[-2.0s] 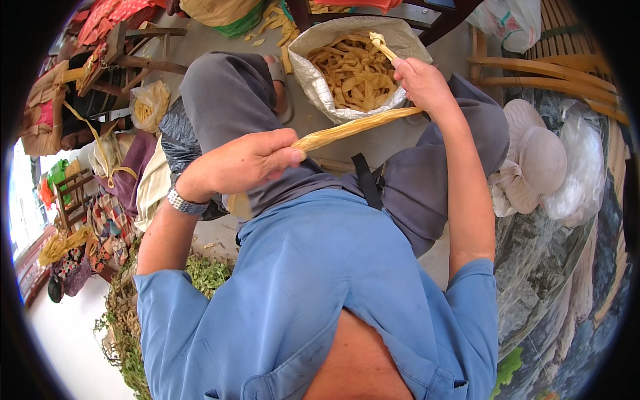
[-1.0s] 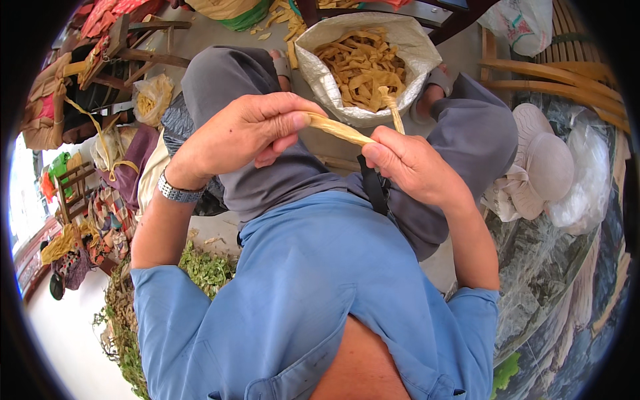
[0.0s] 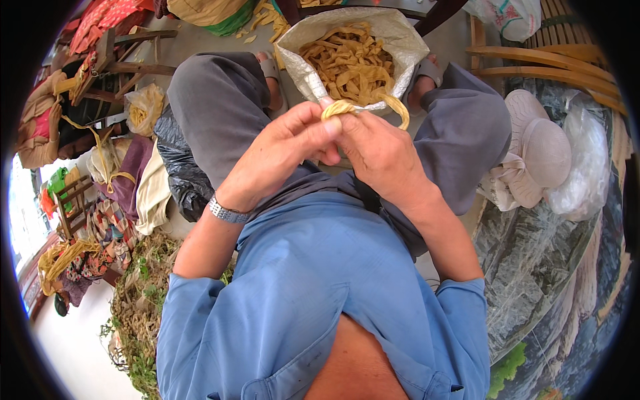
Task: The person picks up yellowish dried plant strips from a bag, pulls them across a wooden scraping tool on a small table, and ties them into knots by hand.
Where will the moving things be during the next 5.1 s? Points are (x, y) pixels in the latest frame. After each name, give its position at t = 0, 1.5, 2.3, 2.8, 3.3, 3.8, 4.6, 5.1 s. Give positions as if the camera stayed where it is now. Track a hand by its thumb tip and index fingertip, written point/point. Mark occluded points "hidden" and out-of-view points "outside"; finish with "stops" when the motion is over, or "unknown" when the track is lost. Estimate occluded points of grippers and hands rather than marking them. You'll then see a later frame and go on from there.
yellowish dried strip with knots: (342, 108) (345, 122) (343, 128) (346, 127) (329, 125) (361, 162) (359, 155) (371, 183)
left hand: (331, 123)/(343, 124) (338, 132)/(335, 114) (329, 129)/(340, 112) (344, 148)/(351, 121) (365, 187)/(361, 174) (330, 217)/(323, 202) (340, 177)/(335, 153) (353, 201)/(338, 201)
right hand: (338, 137)/(335, 112) (352, 143)/(345, 124) (345, 149)/(350, 131) (353, 140)/(349, 132) (393, 185)/(377, 167) (388, 204)/(370, 185) (369, 160)/(354, 144) (362, 212)/(361, 184)

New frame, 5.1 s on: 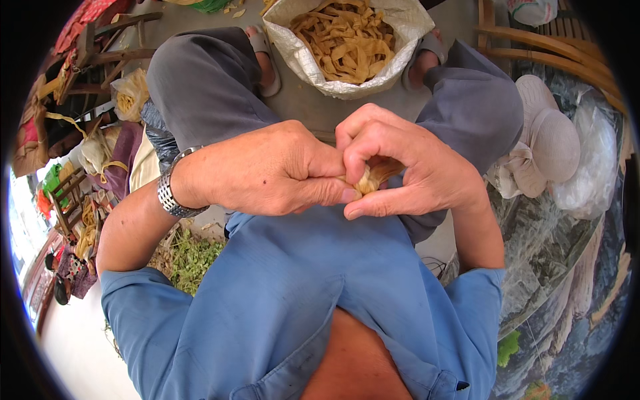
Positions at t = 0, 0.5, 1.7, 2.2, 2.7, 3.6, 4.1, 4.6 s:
yellowish dried strip with knots: (367, 178) (345, 165) (349, 105) (365, 81) outside outside outside outside
left hand: (346, 199)/(330, 197) (320, 187)/(312, 173) (325, 112)/(330, 101) (348, 91)/(338, 98) outside outside outside outside
right hand: (356, 211)/(356, 180) (355, 186)/(353, 152) (386, 109)/(372, 86) (377, 99)/(373, 60) outside outside outside outside

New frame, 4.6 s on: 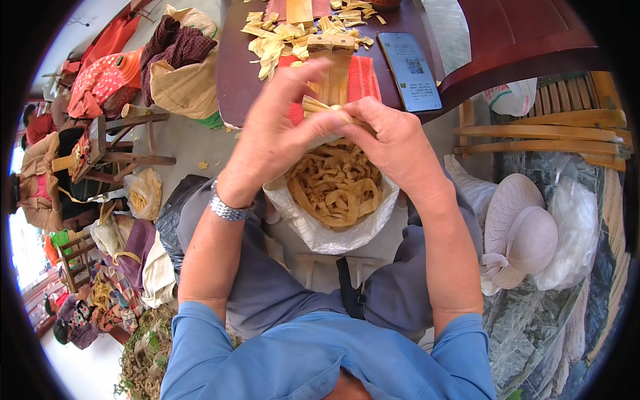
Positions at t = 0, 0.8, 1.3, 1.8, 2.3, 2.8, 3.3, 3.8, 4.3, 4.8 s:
yellowish dried strip with knots: (330, 108) (332, 105) (330, 110) (422, 92) (337, 102) (334, 113) (342, 129) (344, 145) (347, 153) (364, 152)
left hand: (340, 106)/(330, 75) (308, 103)/(305, 102) (305, 103)/(308, 95) (333, 125)/(338, 115) (345, 121)/(356, 112) (342, 130)/(359, 139) (340, 131)/(354, 145) (335, 142)/(352, 140) (340, 143)/(343, 146) (350, 183)/(363, 158)
right hand: (345, 128)/(352, 112) (350, 118)/(362, 121) (354, 129)/(366, 142) (450, 101)/(410, 90) (356, 135)/(349, 105) (351, 146)/(335, 125) (349, 153)/(350, 145) (344, 157)/(355, 150) (350, 175)/(355, 153) (361, 156)/(371, 153)

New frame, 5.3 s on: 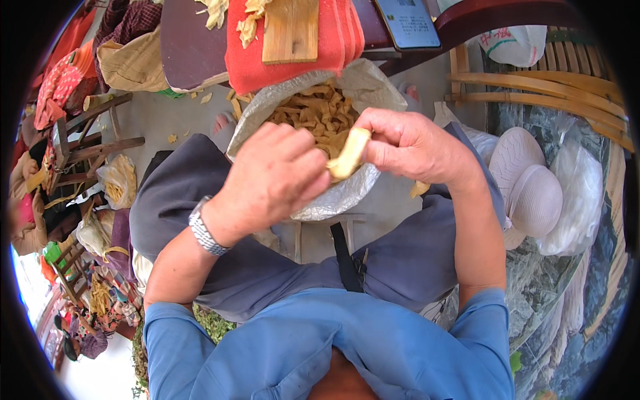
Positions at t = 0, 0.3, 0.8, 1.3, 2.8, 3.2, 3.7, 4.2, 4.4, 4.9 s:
yellowish dried strip with knots: (349, 153) (330, 159) (330, 156) (325, 181) (299, 14) (310, 44) (300, 8) (308, 2) (295, 1) (351, 10)
left hand: (316, 174)/(309, 164) (333, 181)/(333, 141) (324, 176)/(321, 157) (314, 196)/(303, 195) (274, 11)/(267, 16) (274, 33)/(276, 40) (246, 8)/(253, 5) (240, 0)/outside (190, 4)/outside (306, 60)/(315, 39)
right hand: (363, 150)/(356, 148) (339, 159)/(330, 151) (354, 155)/(343, 118) (342, 193)/(365, 184) (319, 20)/(338, 23) (333, 56)/(334, 52) (344, 25)/(344, 8) (348, 28)/(350, 15) (358, 33)/(357, 52) (368, 44)/(331, 26)

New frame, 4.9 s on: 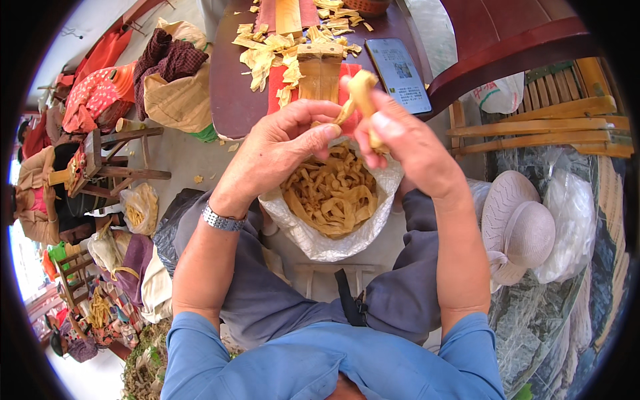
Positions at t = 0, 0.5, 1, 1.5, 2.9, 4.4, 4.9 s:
yellowish dried strip with knots: (361, 92) (320, 106) (338, 126) (349, 127) (339, 90) (349, 103) (336, 112)
left hand: (330, 130)/(336, 113) (316, 105)/(333, 108) (325, 125)/(340, 118) (313, 145)/(330, 124) (288, 86)/(296, 80) (288, 96)/(284, 88) (312, 120)/(309, 116)
right hand: (372, 121)/(347, 103) (343, 133)/(353, 91) (344, 132)/(338, 118) (369, 144)/(367, 106) (358, 97)/(355, 93) (365, 87)/(375, 86) (341, 99)/(344, 103)

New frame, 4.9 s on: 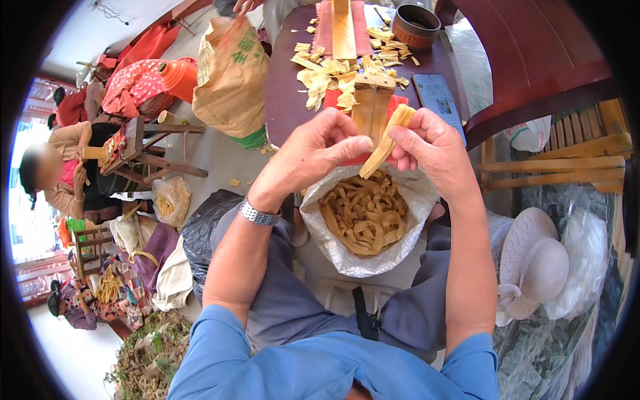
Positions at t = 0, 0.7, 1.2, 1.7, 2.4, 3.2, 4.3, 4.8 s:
yellowish dried strip with knots: (387, 141) (317, 72) (243, 103) hidden hidden hidden hidden hidden
long flat yellowish dried strip: hidden hidden hidden hidden (353, 246) (446, 169) (425, 197) (402, 196)
left hand: (366, 145)/(361, 140) (298, 78)/(298, 79) (232, 105)/(237, 112) (237, 113)/(241, 115) (331, 170)/(336, 168) (361, 209)/(363, 203) (366, 208)/(349, 198) (295, 231)/(290, 220)
right hand: (393, 130)/(395, 134) (392, 145)/(388, 141) (401, 154)/(397, 153) (389, 183)/(390, 188) (320, 234)/(321, 234) (537, 163)/(532, 126) (557, 187)/(549, 177) (536, 190)/(528, 178)

